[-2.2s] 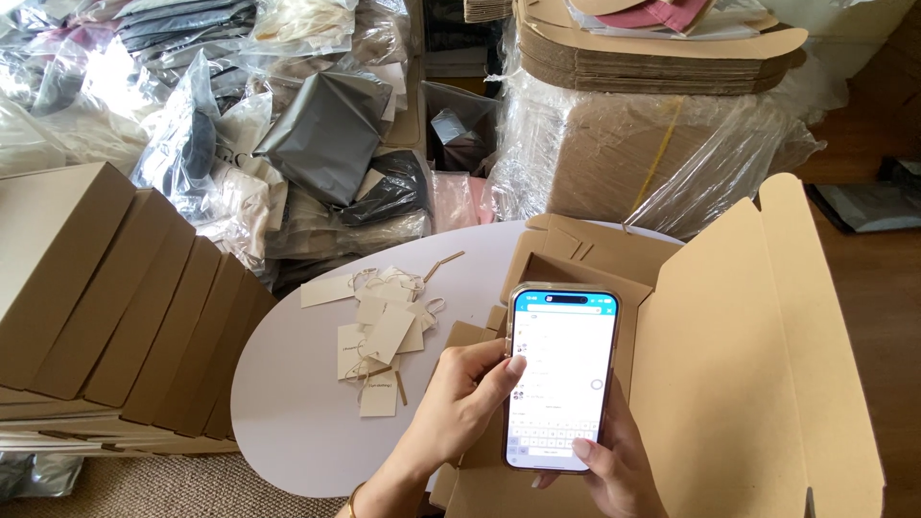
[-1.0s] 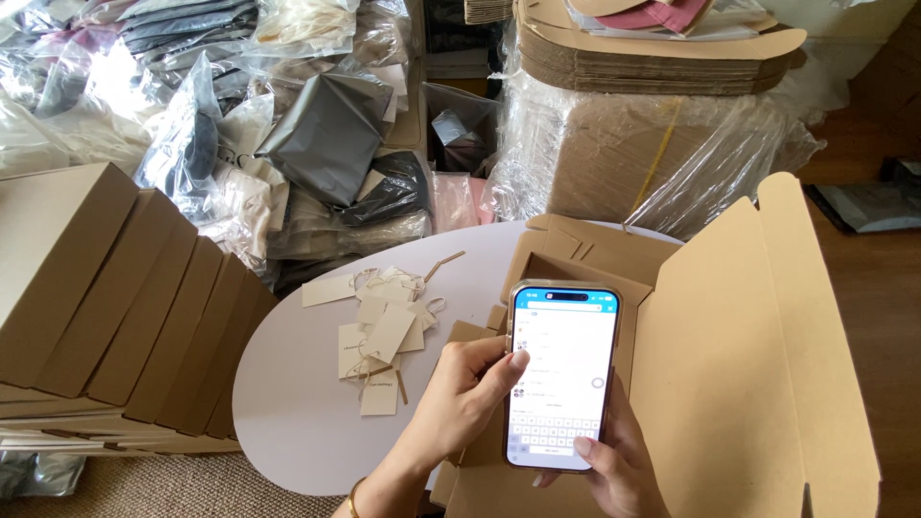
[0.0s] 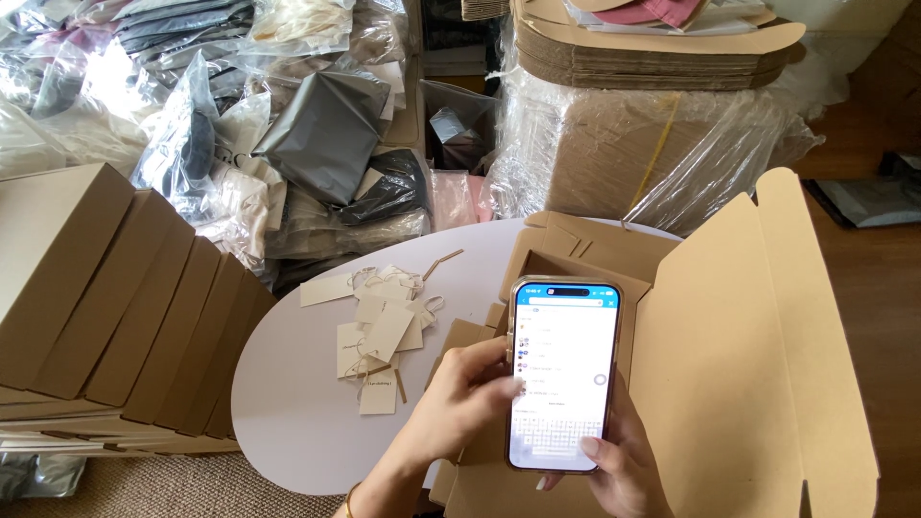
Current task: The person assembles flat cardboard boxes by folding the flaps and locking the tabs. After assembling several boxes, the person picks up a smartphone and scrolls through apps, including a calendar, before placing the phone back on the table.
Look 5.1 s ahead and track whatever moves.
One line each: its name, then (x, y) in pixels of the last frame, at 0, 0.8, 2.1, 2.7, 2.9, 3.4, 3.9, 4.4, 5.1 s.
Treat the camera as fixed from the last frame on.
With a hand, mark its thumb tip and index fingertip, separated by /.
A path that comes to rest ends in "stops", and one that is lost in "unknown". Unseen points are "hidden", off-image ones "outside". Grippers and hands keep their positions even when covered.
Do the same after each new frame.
left hand: (523, 377)/(523, 387) (493, 426)/(528, 376) (508, 428)/(532, 366) (514, 450)/(535, 421) (511, 437)/(538, 399) (513, 439)/(540, 407) (518, 444)/(541, 394) (515, 440)/(535, 381) (518, 450)/(544, 420)
right hand: (584, 441)/(581, 350) (630, 416)/(590, 345) stops

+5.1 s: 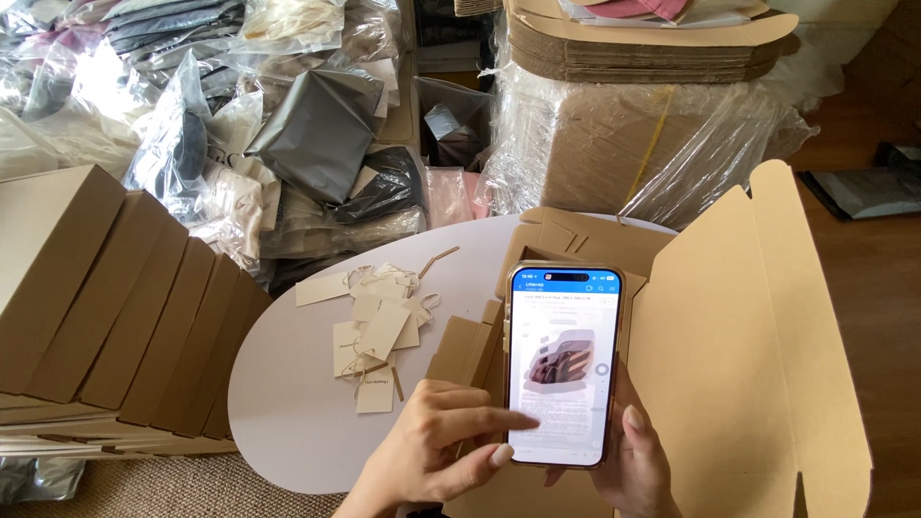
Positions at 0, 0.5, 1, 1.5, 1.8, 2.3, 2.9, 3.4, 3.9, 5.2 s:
smartphone in a clear case: (563, 366) (562, 365) (562, 367) (560, 369) (558, 370) (555, 372) (560, 369) (550, 372) (554, 371) (545, 375)
left hand: (510, 447)/(537, 417) (510, 438)/(531, 387) (506, 443)/(528, 394) (505, 438)/(525, 402) (518, 447)/(538, 392) (518, 423)/(523, 345) (498, 390)/(495, 303) (536, 388)/(508, 295) (502, 386)/(533, 358) (492, 411)/(497, 346)
right hand: (628, 408)/(591, 338) (626, 408)/(592, 336) (624, 410)/(592, 338) (624, 415)/(590, 340) (622, 416)/(587, 342) (616, 416)/(578, 338) (595, 435)/(582, 342) (581, 439)/(572, 346) (580, 435)/(582, 344) (560, 443)/(570, 347)

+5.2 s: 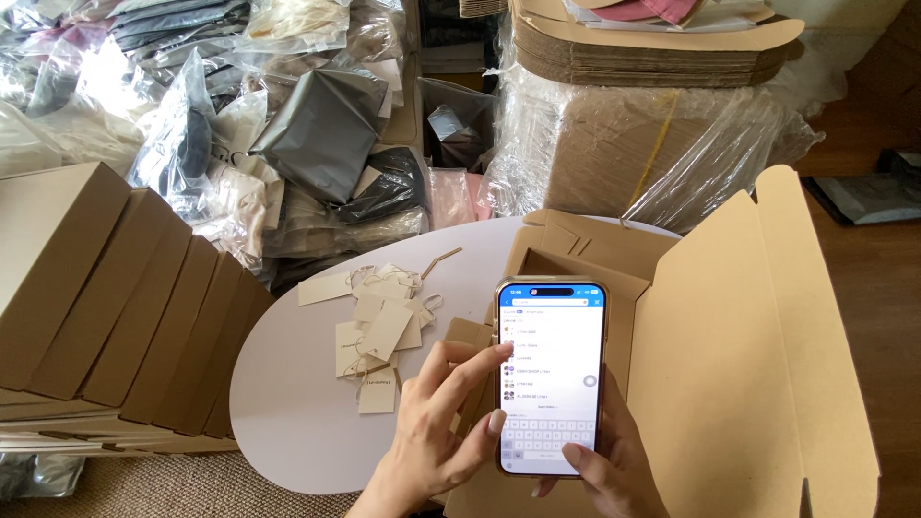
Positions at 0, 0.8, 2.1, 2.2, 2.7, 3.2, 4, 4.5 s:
left hand: (498, 413)/(503, 348) (489, 421)/(502, 356) (498, 434)/(527, 409) (500, 433)/(514, 371) (501, 437)/(520, 376) (503, 450)/(530, 425) stops
right hand: (565, 446)/(575, 350) (568, 448)/(573, 352) (621, 416)/(587, 346) stops

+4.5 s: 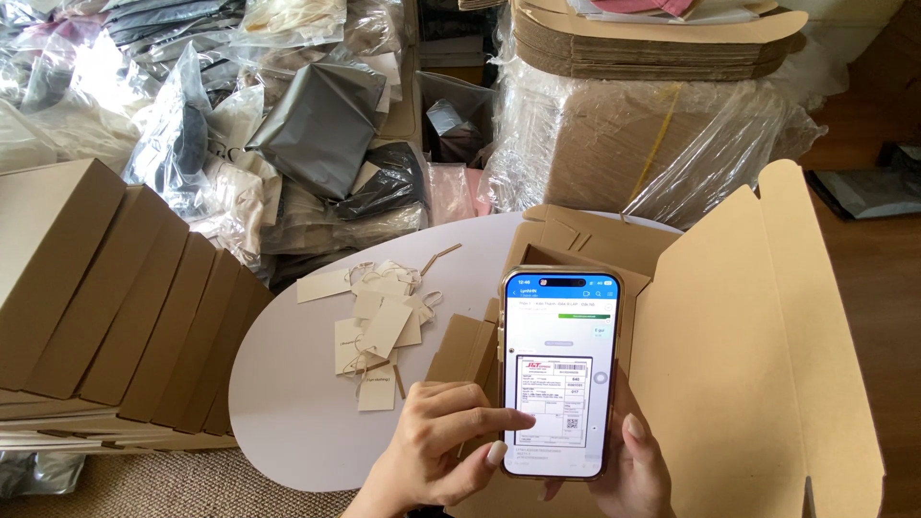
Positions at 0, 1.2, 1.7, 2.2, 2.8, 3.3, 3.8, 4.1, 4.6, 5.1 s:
smartphone in a clear case: (558, 373) (557, 376) (553, 385) (553, 389) (557, 386) (557, 390) (554, 390) (554, 391) (567, 382) (560, 384)
left hand: (502, 443)/(528, 421) (482, 430)/(479, 356) (511, 422)/(513, 356) (528, 419)/(529, 354) (494, 440)/(501, 370) (504, 445)/(527, 384) (527, 450)/(548, 391) (511, 468)/(527, 393) (512, 484)/(510, 410) (526, 448)/(515, 362)
right hand: (625, 418)/(587, 340) (568, 451)/(580, 364) (572, 460)/(573, 359) (569, 464)/(565, 375) (577, 462)/(581, 370) (579, 464)/(578, 369) (576, 466)/(573, 367) (577, 466)/(573, 364) (589, 459)/(594, 349) (571, 474)/(588, 353)

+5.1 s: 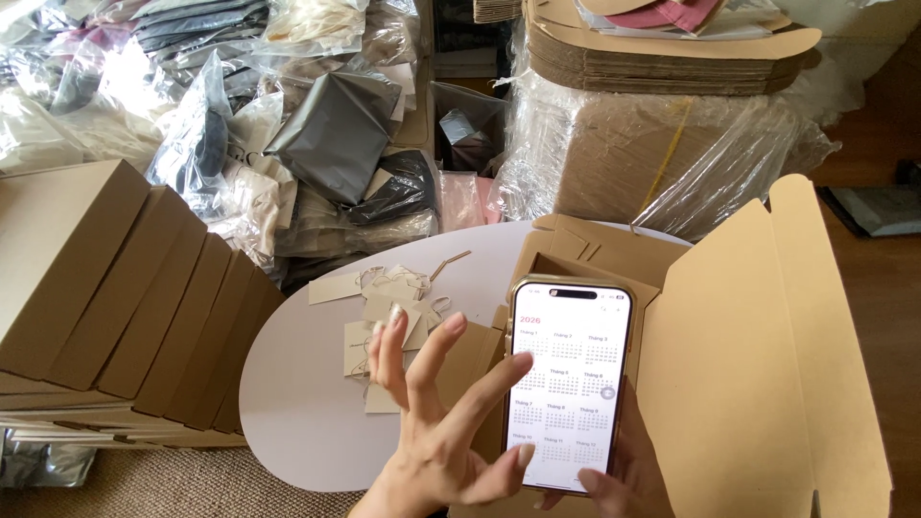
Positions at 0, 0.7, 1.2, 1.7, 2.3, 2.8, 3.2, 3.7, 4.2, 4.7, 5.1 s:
left hand: (531, 446)/(522, 361) (517, 467)/(501, 384) (530, 450)/(519, 356) (523, 476)/(513, 398) (518, 462)/(519, 376) (468, 517)/(474, 447) (534, 499)/(522, 404) (555, 486)/(547, 420) (545, 492)/(536, 423) (591, 478)/(584, 377) (590, 488)/(569, 382)
right hand: (574, 474)/(594, 357) (554, 489)/(607, 353) (557, 489)/(584, 360) (573, 481)/(590, 356) (573, 481)/(590, 356) (575, 482)/(591, 363) (574, 476)/(591, 363) (585, 468)/(585, 363) (583, 466)/(597, 358) (570, 456)/(587, 349) (571, 459)/(591, 355)

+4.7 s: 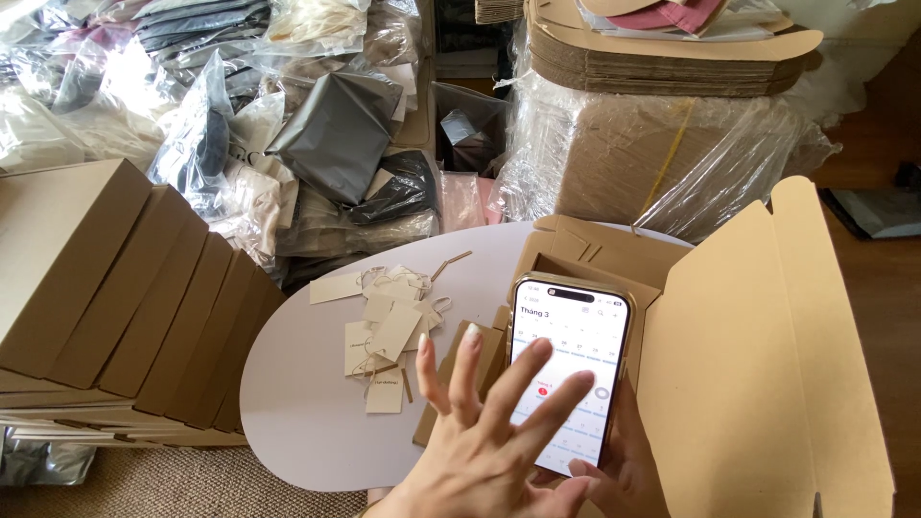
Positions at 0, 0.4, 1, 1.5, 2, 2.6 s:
smartphone in a clear case: (566, 380) (564, 384) (567, 386) (557, 394) (513, 395) (531, 381)
left hand: (593, 480)/(587, 379) (592, 490)/(572, 384) (553, 486)/(537, 388) (480, 414)/(492, 345) (464, 361)/(515, 358) (496, 396)/(510, 338)
right hand: (572, 458)/(588, 351) (573, 461)/(592, 357) (575, 467)/(592, 363) (575, 478)/(575, 370) (526, 459)/(546, 368) (540, 464)/(547, 359)

